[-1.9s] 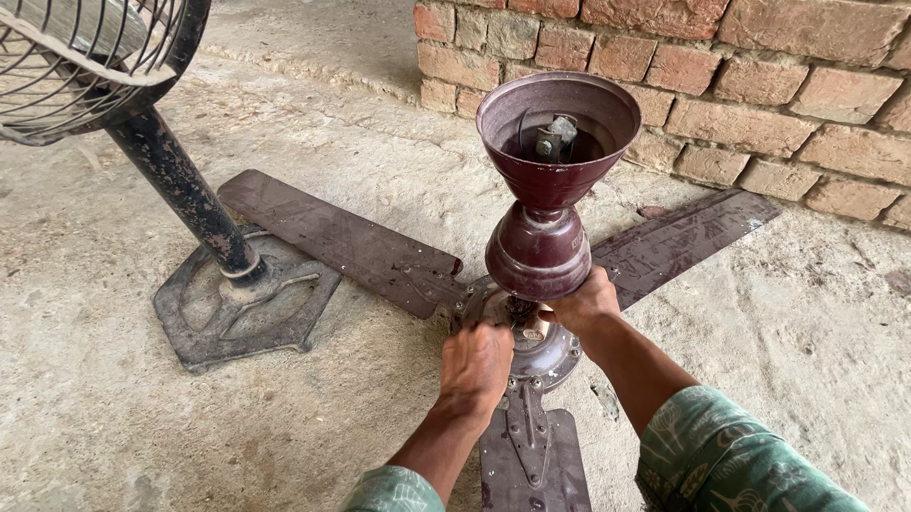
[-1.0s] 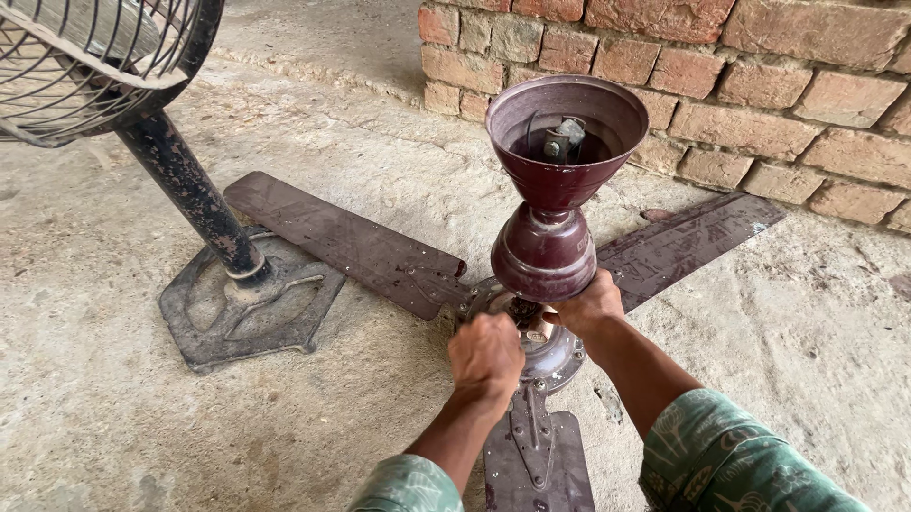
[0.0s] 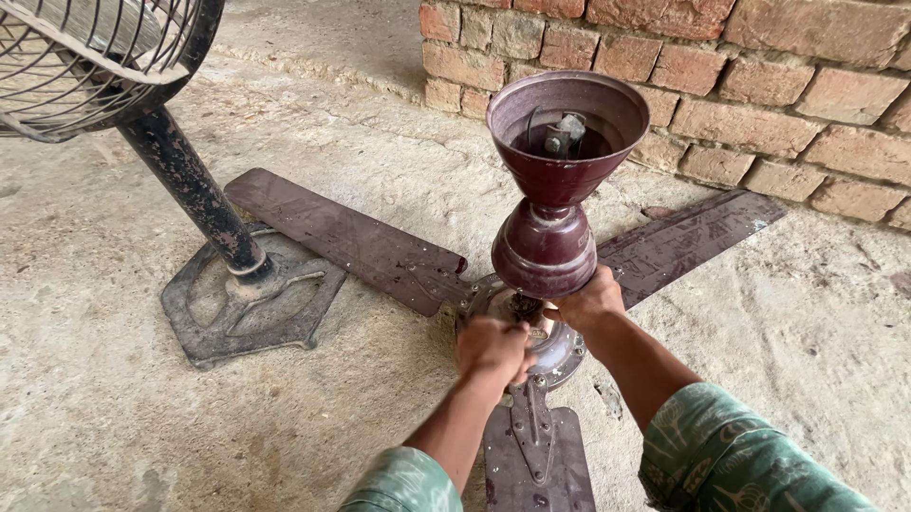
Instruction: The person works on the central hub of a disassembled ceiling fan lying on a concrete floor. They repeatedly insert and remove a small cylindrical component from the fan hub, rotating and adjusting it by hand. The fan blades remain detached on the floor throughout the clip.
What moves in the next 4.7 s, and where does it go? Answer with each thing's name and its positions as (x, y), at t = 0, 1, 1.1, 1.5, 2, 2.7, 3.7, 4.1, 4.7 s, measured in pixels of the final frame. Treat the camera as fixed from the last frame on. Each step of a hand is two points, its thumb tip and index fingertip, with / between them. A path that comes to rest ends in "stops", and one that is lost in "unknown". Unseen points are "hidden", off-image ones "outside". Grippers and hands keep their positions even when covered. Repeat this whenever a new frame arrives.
left hand: (519, 330)/(521, 349) (516, 328)/(508, 337) (513, 324)/(506, 332) (511, 314)/(504, 336) (506, 322)/(502, 331) (509, 312)/(505, 312) (508, 306)/(490, 314) (508, 299)/(501, 312) (498, 299)/(494, 309)
right hand: (594, 269)/(561, 262) (553, 285)/(559, 269) (579, 268)/(572, 260) (566, 268)/(558, 259) (548, 286)/(552, 277) (561, 275)/(559, 265) (546, 282)/(545, 268) (574, 266)/(555, 261) (546, 297)/(549, 274)

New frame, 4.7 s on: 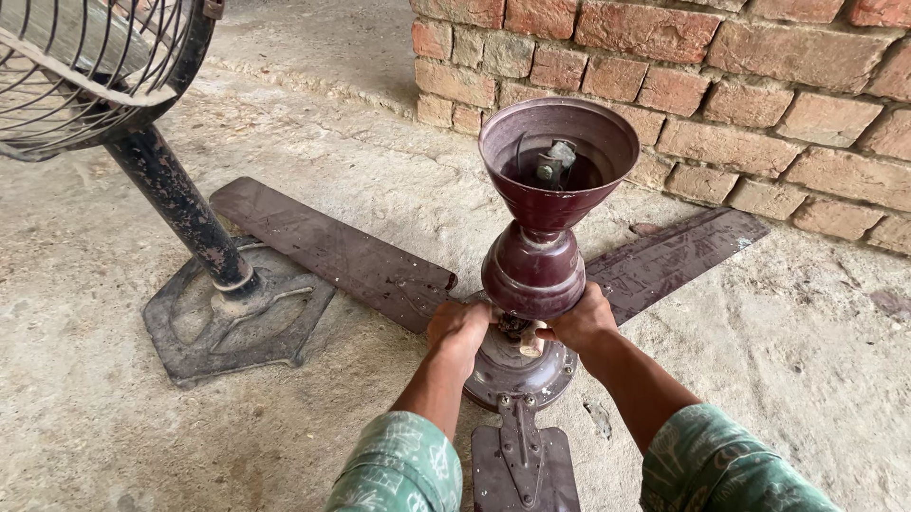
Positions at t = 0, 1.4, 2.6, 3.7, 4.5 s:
maroon bell-shaped canopy cover: (532, 273) (536, 273) (529, 295) (517, 330) (520, 329)
left hand: (490, 316)/(486, 326) (476, 224)/(480, 249) (485, 255)/(493, 267) (497, 273)/(492, 299) (489, 298)/(500, 287)
right hand: (538, 314)/(540, 291) (624, 255)/(584, 260) (572, 251)/(561, 254) (527, 319)/(525, 303) (531, 298)/(521, 287)

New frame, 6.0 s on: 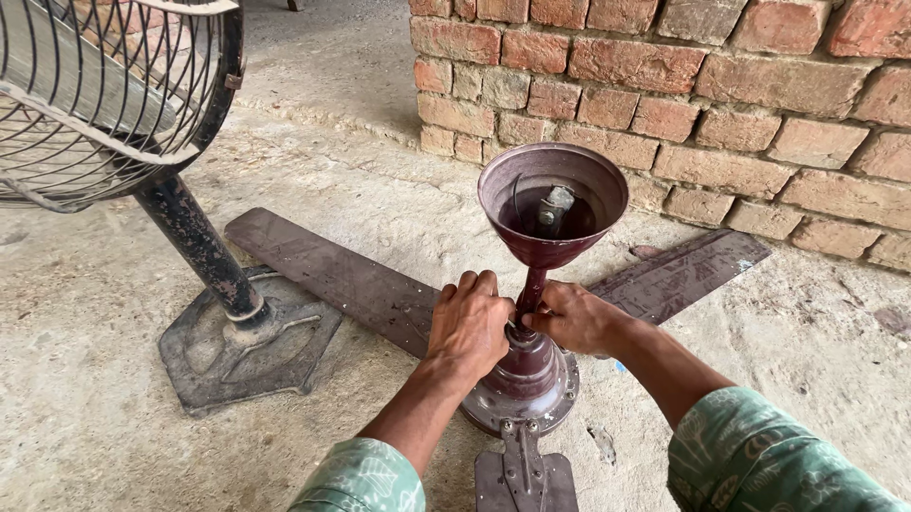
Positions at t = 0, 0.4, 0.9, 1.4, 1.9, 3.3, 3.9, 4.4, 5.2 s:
maroon bell-shaped canopy cover: (524, 361) (524, 361) (524, 361) (524, 361) (521, 360) (544, 302) (536, 302) stops
small screwdriver: (511, 324) (513, 323) (510, 322) (508, 324) (476, 303) (498, 274) (496, 346) hidden hidden
left hand: (491, 331)/(497, 321) (493, 332)/(496, 321) (493, 333)/(494, 320) (492, 332)/(494, 324) (481, 307)/(472, 312) (540, 297)/(482, 266) (486, 342)/(489, 348) (503, 345)/(494, 355) (507, 346)/(499, 348)
right hand: (523, 319)/(537, 326) (523, 318)/(527, 317) (523, 318)/(530, 314) (523, 319)/(528, 316) (513, 345)/(531, 315) (554, 316)/(543, 325) (558, 321)/(549, 316) (551, 329)/(546, 316) (553, 323)/(556, 304)

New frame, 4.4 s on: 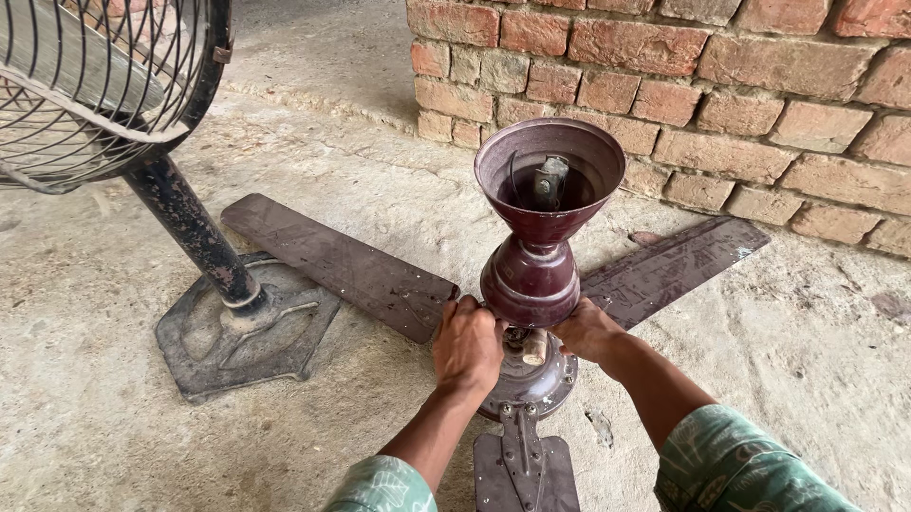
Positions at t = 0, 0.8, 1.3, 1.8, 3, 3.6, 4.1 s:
left hand: (500, 323)/(492, 334) (504, 325)/(496, 327) (508, 329)/(499, 323) (498, 328)/(494, 326) (481, 324)/(484, 308) stops
right hand: (548, 310)/(543, 297) (550, 303)/(554, 285) (530, 323)/(538, 290) (545, 304)/(543, 290) (542, 303)/(548, 287) (538, 306)/(544, 286) (535, 312)/(541, 286)

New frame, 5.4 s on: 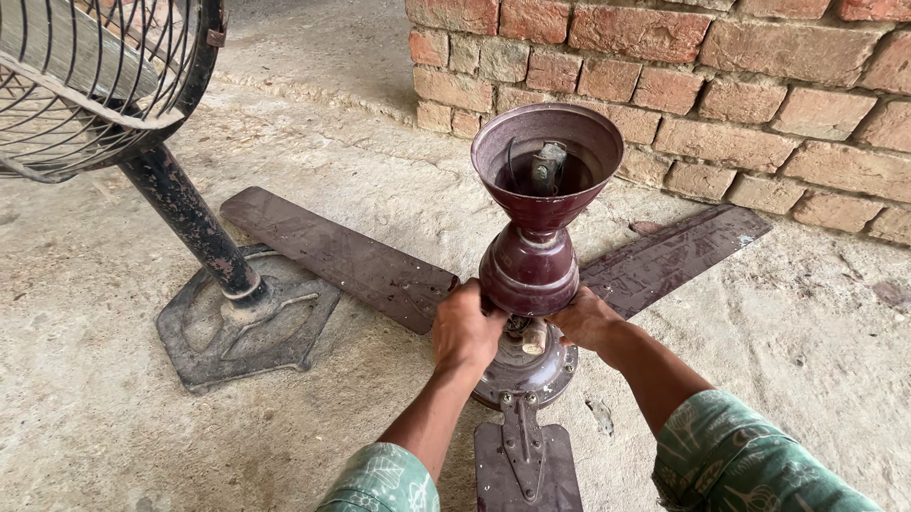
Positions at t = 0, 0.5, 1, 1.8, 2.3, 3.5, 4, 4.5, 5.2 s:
small screwdriver: hidden hidden hidden (492, 317) (494, 331) (509, 342) hidden hidden hidden
left hand: (501, 312)/(497, 309) (489, 303)/(493, 306) (490, 307)/(494, 310) (476, 297)/(481, 310) (488, 329)/(491, 327) (504, 339)/(505, 338) (523, 350)/(519, 347) (513, 352)/(513, 352) (521, 349)/(515, 355)
right hand: (535, 303)/(537, 281) (535, 303)/(538, 280) (546, 291)/(540, 279) (542, 290)/(536, 280) (558, 285)/(539, 279) (542, 301)/(534, 296) (536, 309)/(539, 297) (534, 310)/(538, 312) (545, 309)/(547, 309)

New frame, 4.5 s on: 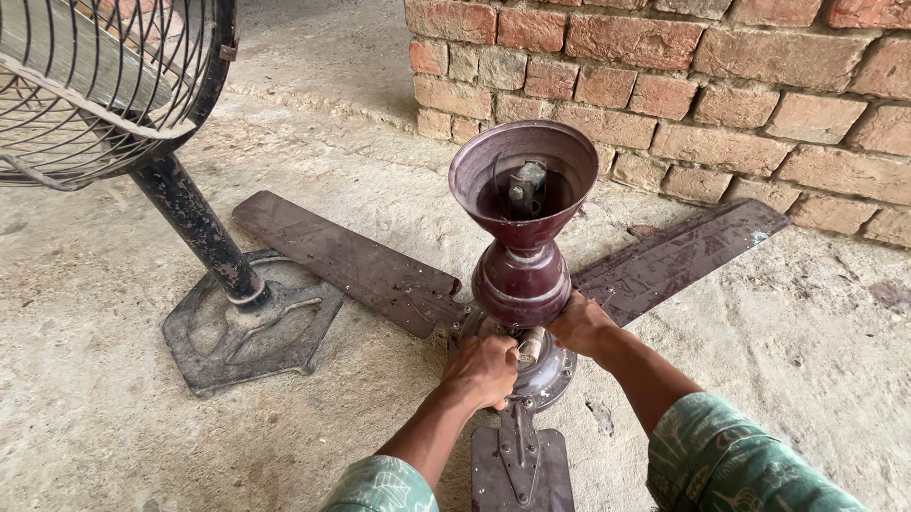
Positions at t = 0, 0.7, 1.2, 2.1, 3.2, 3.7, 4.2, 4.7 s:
small screwdriver: hidden hidden (477, 333) hidden hidden hidden (492, 351) hidden
left hand: (512, 358)/(512, 358) (519, 355)/(513, 361) (464, 344)/(471, 337) (477, 321)/(479, 345) (478, 341)/(478, 343) (480, 340)/(478, 343) (491, 338)/(494, 342) (481, 347)/(481, 349)
right hand: (532, 316)/(537, 318) (543, 315)/(545, 314) (552, 297)/(543, 291) (541, 299)/(537, 284) (545, 296)/(535, 292) (535, 317)/(533, 310) stops

